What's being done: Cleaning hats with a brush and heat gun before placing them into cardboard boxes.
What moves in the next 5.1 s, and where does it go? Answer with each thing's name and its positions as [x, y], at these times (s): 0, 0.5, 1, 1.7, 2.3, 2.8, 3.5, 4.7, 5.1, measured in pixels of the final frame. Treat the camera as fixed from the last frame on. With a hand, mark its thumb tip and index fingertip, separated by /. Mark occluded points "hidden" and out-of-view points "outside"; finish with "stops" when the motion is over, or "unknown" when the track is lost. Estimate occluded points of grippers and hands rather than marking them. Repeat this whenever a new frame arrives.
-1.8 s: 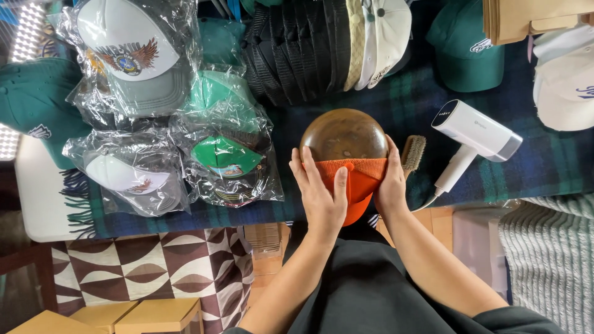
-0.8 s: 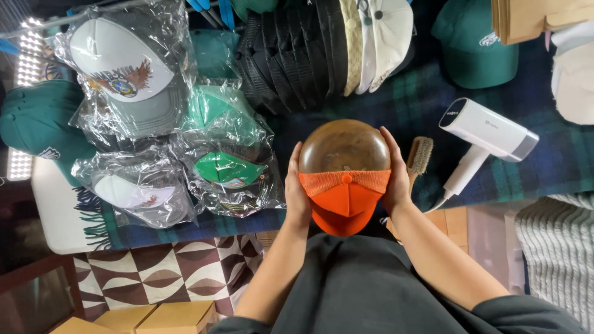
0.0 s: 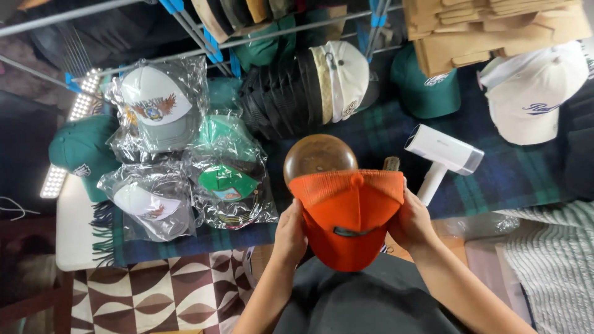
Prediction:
orange trucker cap with blue patch: [349, 215] [402, 210] [413, 216] [350, 247] [385, 282] [399, 314] [438, 269] [455, 216] [519, 187]
left hand: [295, 196]/[319, 206] [354, 186]/[376, 211] [371, 190]/[397, 199] [302, 219]/[333, 214] [352, 271]/[368, 250] [361, 284]/[383, 269] [392, 261]/[407, 243] [425, 221]/[429, 204] [459, 189]/[454, 170]
right hand: [405, 187]/[385, 194] [430, 184]/[416, 186] [448, 194]/[435, 196] [405, 231]/[386, 227] [457, 300]/[419, 270] [431, 306]/[425, 280] [435, 293]/[418, 287] [482, 254]/[477, 246] [539, 221]/[546, 205]

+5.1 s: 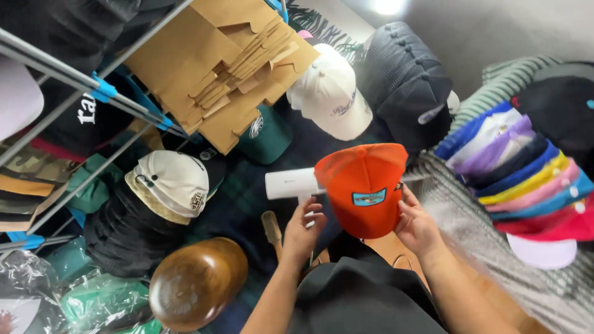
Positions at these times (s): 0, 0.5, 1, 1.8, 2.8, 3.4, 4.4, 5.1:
orange trucker cap with blue patch: [365, 188] [319, 145] [289, 160] [275, 144] [230, 177] hidden hidden hidden
white handheld heat gun: [295, 185] [296, 192] [265, 209] [263, 210] [263, 210] hidden hidden hidden
left hand: [323, 221]/[313, 204] [318, 218]/[301, 219] [280, 218]/[260, 216] [271, 140]/[242, 142] [173, 321]/[167, 306] outside outside outside
right hand: [399, 203]/[398, 185] [353, 140]/[349, 122] [314, 149]/[309, 137] [287, 141]/[290, 124] [222, 219]/[207, 216] outside outside outside

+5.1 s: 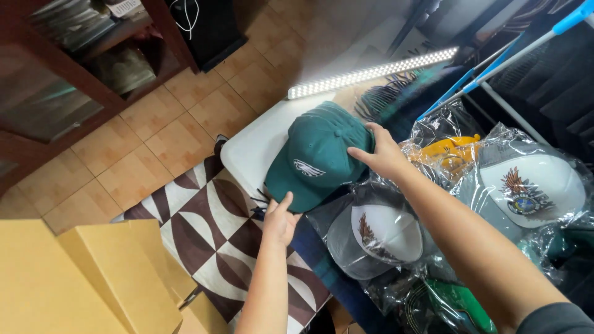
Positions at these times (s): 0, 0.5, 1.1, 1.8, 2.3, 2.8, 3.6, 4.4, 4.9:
green cap with eagle logo: [318, 156] [318, 159] [331, 252] outside outside [276, 298] [271, 301] stops
left hand: [289, 192]/[281, 182] [281, 193]/[275, 196] [333, 329]/[320, 318] outside outside outside outside outside outside
right hand: [347, 149]/[367, 126] [404, 247]/[399, 214] outside outside outside [315, 313]/[320, 291] outside outside outside

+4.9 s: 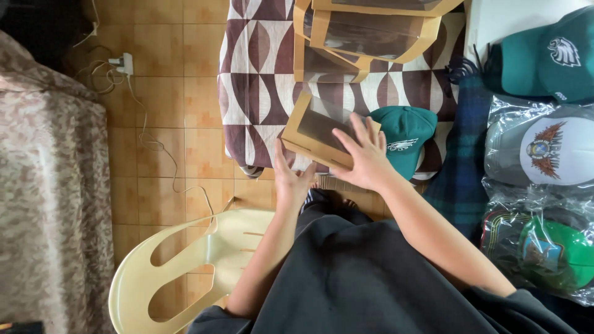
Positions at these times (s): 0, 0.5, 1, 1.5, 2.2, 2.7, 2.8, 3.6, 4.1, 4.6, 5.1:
cardboard box with clear window: [327, 133] [326, 131] [326, 133] [326, 138] [446, 226] outside outside outside outside stops
left hand: [313, 165]/[277, 140] [315, 152]/[306, 153] [312, 158]/[304, 156] [311, 162]/[301, 155] [406, 249]/[409, 230] outside outside outside outside outside outside/[513, 333]
right hand: [335, 168]/[334, 130] [329, 161]/[328, 134] [327, 161]/[328, 133] [326, 175]/[333, 147] [420, 275]/[481, 250] outside outside outside outside stops

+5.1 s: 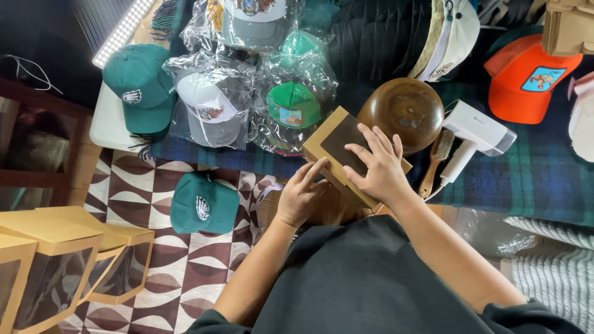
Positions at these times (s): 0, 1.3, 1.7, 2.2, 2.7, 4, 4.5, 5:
green cap with eagle logo: [204, 203] [204, 203] [204, 203] [204, 203] [204, 203] [204, 203] [305, 167] [369, 158]
cardboard box with clear window: [353, 154] [351, 157] [351, 157] [347, 156] [359, 162] [374, 151] [382, 153] [377, 138]
left hand: [327, 178]/[326, 180] [319, 191]/[324, 190] [342, 182]/[333, 171] [337, 189]/[337, 179] [332, 194]/[333, 192] [227, 223]/[220, 209] [223, 192]/[210, 175] [318, 132]/[333, 127]
right hand: [344, 167]/[348, 148] [345, 169]/[349, 148] [342, 185]/[348, 147] [335, 184]/[343, 134] [416, 122]/[404, 109] [456, 118]/[445, 113] [421, 137]/[421, 135] [402, 155]/[408, 145]

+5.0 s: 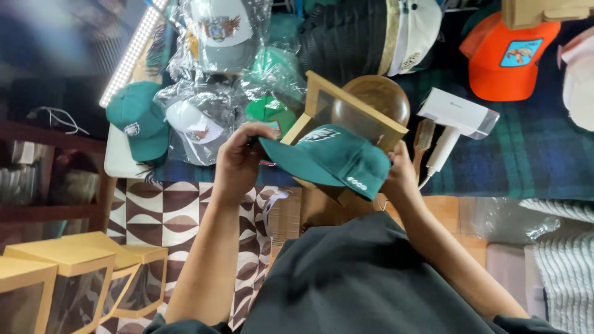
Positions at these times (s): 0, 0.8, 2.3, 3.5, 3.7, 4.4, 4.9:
green cap with eagle logo: [329, 160] [329, 153] [301, 159] stops
cardboard box with clear window: [345, 139] [340, 143] [317, 161] [320, 158] [321, 158] [317, 165] [316, 162]
left hand: [268, 143]/[276, 137] [291, 151]/[320, 158] [285, 184]/[277, 160] [280, 165]/[282, 156] [281, 168]/[276, 159] [309, 191]/[297, 189] [312, 183]/[310, 189]
right hand: [371, 152]/[377, 141] [361, 173]/[374, 141] [344, 198]/[347, 164] [344, 197]/[335, 184] [344, 198]/[336, 187] [329, 189]/[333, 163] [328, 202]/[325, 154]

